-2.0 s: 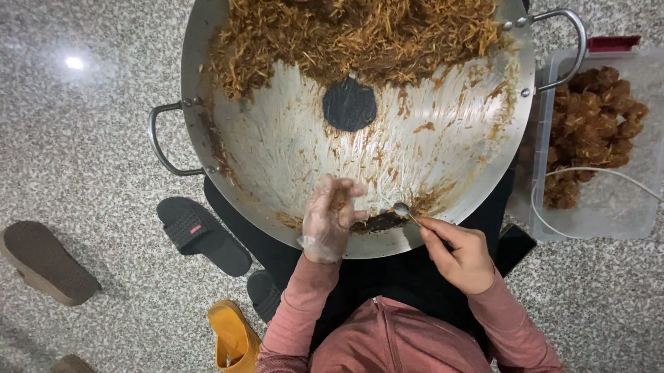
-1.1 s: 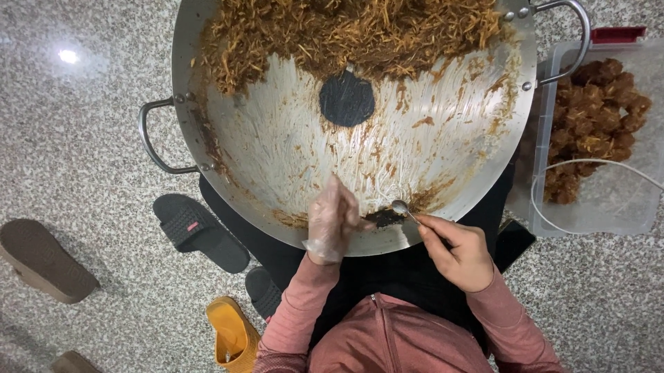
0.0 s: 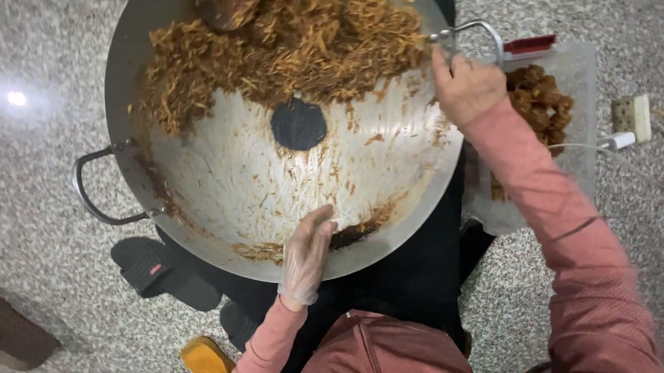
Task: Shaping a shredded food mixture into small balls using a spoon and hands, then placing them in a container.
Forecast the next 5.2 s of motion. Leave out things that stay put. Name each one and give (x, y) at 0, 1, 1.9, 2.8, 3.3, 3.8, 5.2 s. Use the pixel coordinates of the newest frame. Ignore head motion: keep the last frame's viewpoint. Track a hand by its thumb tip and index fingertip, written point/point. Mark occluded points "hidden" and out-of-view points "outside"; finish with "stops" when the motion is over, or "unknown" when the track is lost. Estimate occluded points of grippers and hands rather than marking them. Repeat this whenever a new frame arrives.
small metal spoon: (434, 46) (415, 162) (372, 155) (390, 110) (387, 211) (368, 179) (392, 209)
brown shredded food ball: hidden (397, 164) (356, 156) (377, 107) (371, 211) (354, 180) hidden
left hand: (329, 226)/(332, 209) (318, 226)/(325, 211) (315, 226)/(323, 209) (316, 226)/(323, 212) (314, 225)/(323, 211) (313, 226)/(323, 211) (371, 210)/(366, 204)
right hand: (447, 66)/(436, 44) (428, 163)/(423, 160) (384, 160)/(381, 160) (409, 118)/(398, 109) (391, 216)/(394, 214) (384, 189)/(379, 188) (405, 219)/(398, 214)

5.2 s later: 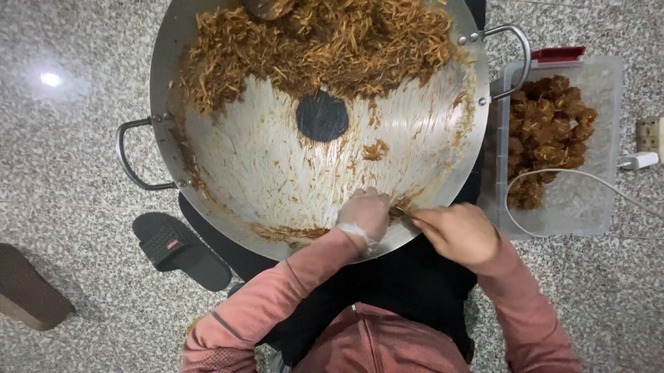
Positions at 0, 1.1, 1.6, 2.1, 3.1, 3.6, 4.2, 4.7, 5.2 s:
small metal spoon: (406, 213) (412, 183) (417, 177) (417, 178) (465, 165) (470, 120) (417, 82) (449, 68) (438, 149)
brown shredded food ball: hidden (346, 226) (331, 218) (343, 213) (348, 208) hidden hidden hidden hidden
left hand: (385, 215)/(380, 208) (316, 193)/(330, 234) (307, 202)/(337, 195) (342, 201)/(349, 185) (344, 189)/(355, 185) (410, 207)/(414, 170) (321, 217)/(334, 206) (317, 216)/(332, 204) (319, 212)/(336, 203)
right hand: (418, 224)/(412, 219) (425, 195)/(416, 187) (427, 191)/(420, 181) (427, 190)/(422, 183) (475, 184)/(470, 174) (475, 135)/(476, 125) (430, 100)/(418, 87) (463, 97)/(448, 67) (445, 149)/(453, 150)

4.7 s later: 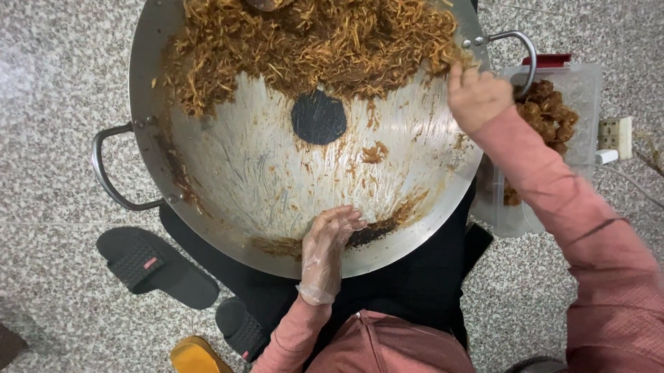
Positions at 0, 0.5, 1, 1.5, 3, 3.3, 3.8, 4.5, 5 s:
small metal spoon: (456, 62) (443, 145) (434, 95) (421, 146) (443, 206) (432, 151) (394, 155) (394, 216) (370, 193)
brown shredded food ball: hidden (423, 156) (405, 165) (405, 165) (389, 236) (367, 248) (340, 223) (343, 209) (317, 215)
left hand: (335, 224)/(347, 209) (336, 219)/(350, 208) (337, 220)/(349, 207) (375, 195)/(379, 172) (353, 222)/(354, 212) (311, 213)/(339, 253) (330, 211)/(333, 190) (321, 208)/(345, 190) (306, 230)/(309, 207)
right hand: (469, 93)/(455, 62) (452, 146)/(457, 146) (451, 106)/(444, 101) (435, 160)/(425, 151) (452, 218)/(446, 207) (441, 165)/(436, 157) (416, 168)/(402, 154) (411, 221)/(400, 217) (387, 204)/(378, 197)

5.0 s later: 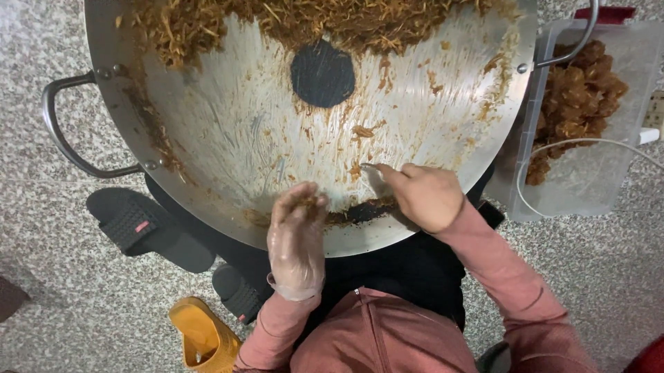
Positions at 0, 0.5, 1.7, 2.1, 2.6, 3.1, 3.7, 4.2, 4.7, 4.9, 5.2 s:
small metal spoon: (375, 168) (362, 206) (403, 215) (403, 214) (407, 210) (409, 209) (422, 204) (461, 107) (398, 39) (394, 54) (388, 145)
brown shredded food ball: (309, 205) (302, 205) (347, 226) (356, 230) (347, 206) (366, 212) hidden hidden hidden hidden hidden
brown shredded food ball: hidden hidden hidden hidden hidden hidden hidden hidden hidden (384, 54) (368, 141)
left hand: (300, 210)/(305, 184) (321, 211)/(328, 196) (323, 208)/(327, 203) (297, 193)/(314, 240) (299, 187)/(339, 193) (323, 186)/(352, 201) (463, 187)/(434, 144) (421, 200)/(405, 166) (356, 210)/(346, 185) (354, 207)/(345, 183) (343, 204)/(340, 179)
right hand: (393, 182)/(383, 173) (374, 210)/(377, 216) (422, 224)/(407, 214) (423, 224)/(407, 213) (424, 224)/(411, 213) (426, 221)/(413, 212) (435, 219)/(427, 207) (474, 127)/(466, 117) (418, 65)/(396, 36) (417, 80)/(399, 63) (401, 151)/(393, 152)

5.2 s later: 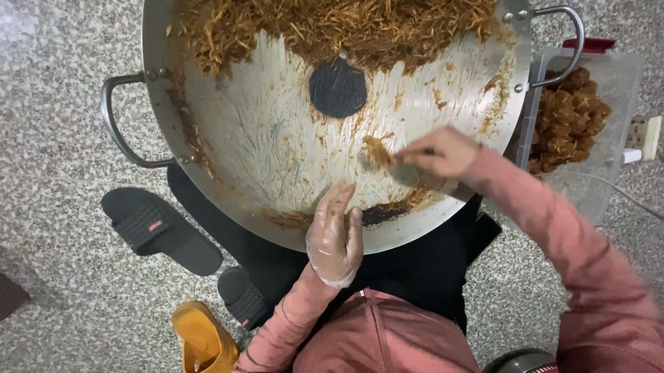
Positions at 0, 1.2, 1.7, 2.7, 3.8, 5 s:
small metal spoon: (397, 157) (404, 226) (406, 225) (395, 231) (372, 233) (427, 224)
brown shredded food ball: (379, 153) (342, 230) (351, 220) (344, 215) (360, 218) (377, 218)
left hand: (359, 208)/(357, 185) (327, 199)/(347, 232) (353, 204)/(359, 184) (322, 192)/(354, 202) (319, 201)/(361, 198) (360, 181)/(379, 219)
right hand: (410, 163)/(401, 164) (423, 245)/(411, 234) (424, 244)/(413, 233) (411, 249)/(401, 239) (383, 254)/(377, 245) (441, 240)/(435, 230)

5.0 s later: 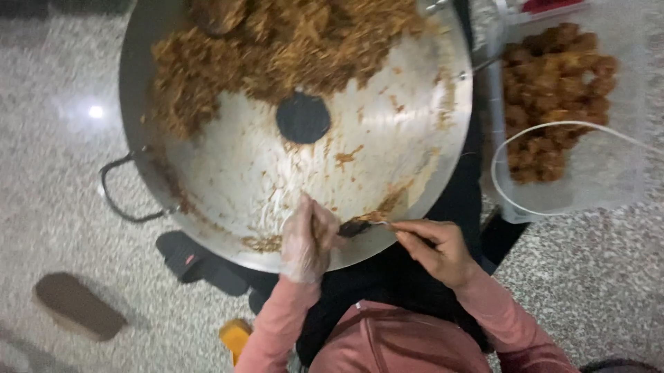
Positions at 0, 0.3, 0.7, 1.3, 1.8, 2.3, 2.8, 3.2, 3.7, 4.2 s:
small metal spoon: (384, 223) (394, 184) (405, 137) (366, 76) (346, 226) (383, 92) (357, 204) (338, 218) (359, 223) (344, 223)
brown shredded food ball: (321, 225) (486, 128) hidden hidden hidden hidden hidden hidden hidden hidden
brown shredded food ball: hidden hidden hidden (357, 77) (333, 231) (294, 249) (291, 234) (306, 233) (310, 236) (316, 235)
left hand: (301, 194)/(320, 225) (510, 145)/(482, 102) (332, 188)/(342, 166) (305, 230)/(308, 212) (328, 234)/(308, 207) (273, 230)/(299, 253) (274, 224)/(294, 205) (308, 221)/(316, 212) (288, 222)/(315, 211) (293, 210)/(332, 213)
right hand: (400, 237)/(394, 228) (410, 228)/(405, 226) (426, 154)/(417, 152) (384, 91)/(366, 75) (352, 224)/(347, 226) (396, 116)/(398, 109) (367, 197)/(364, 198) (358, 231)/(346, 222) (375, 234)/(365, 227) (365, 238)/(357, 229)

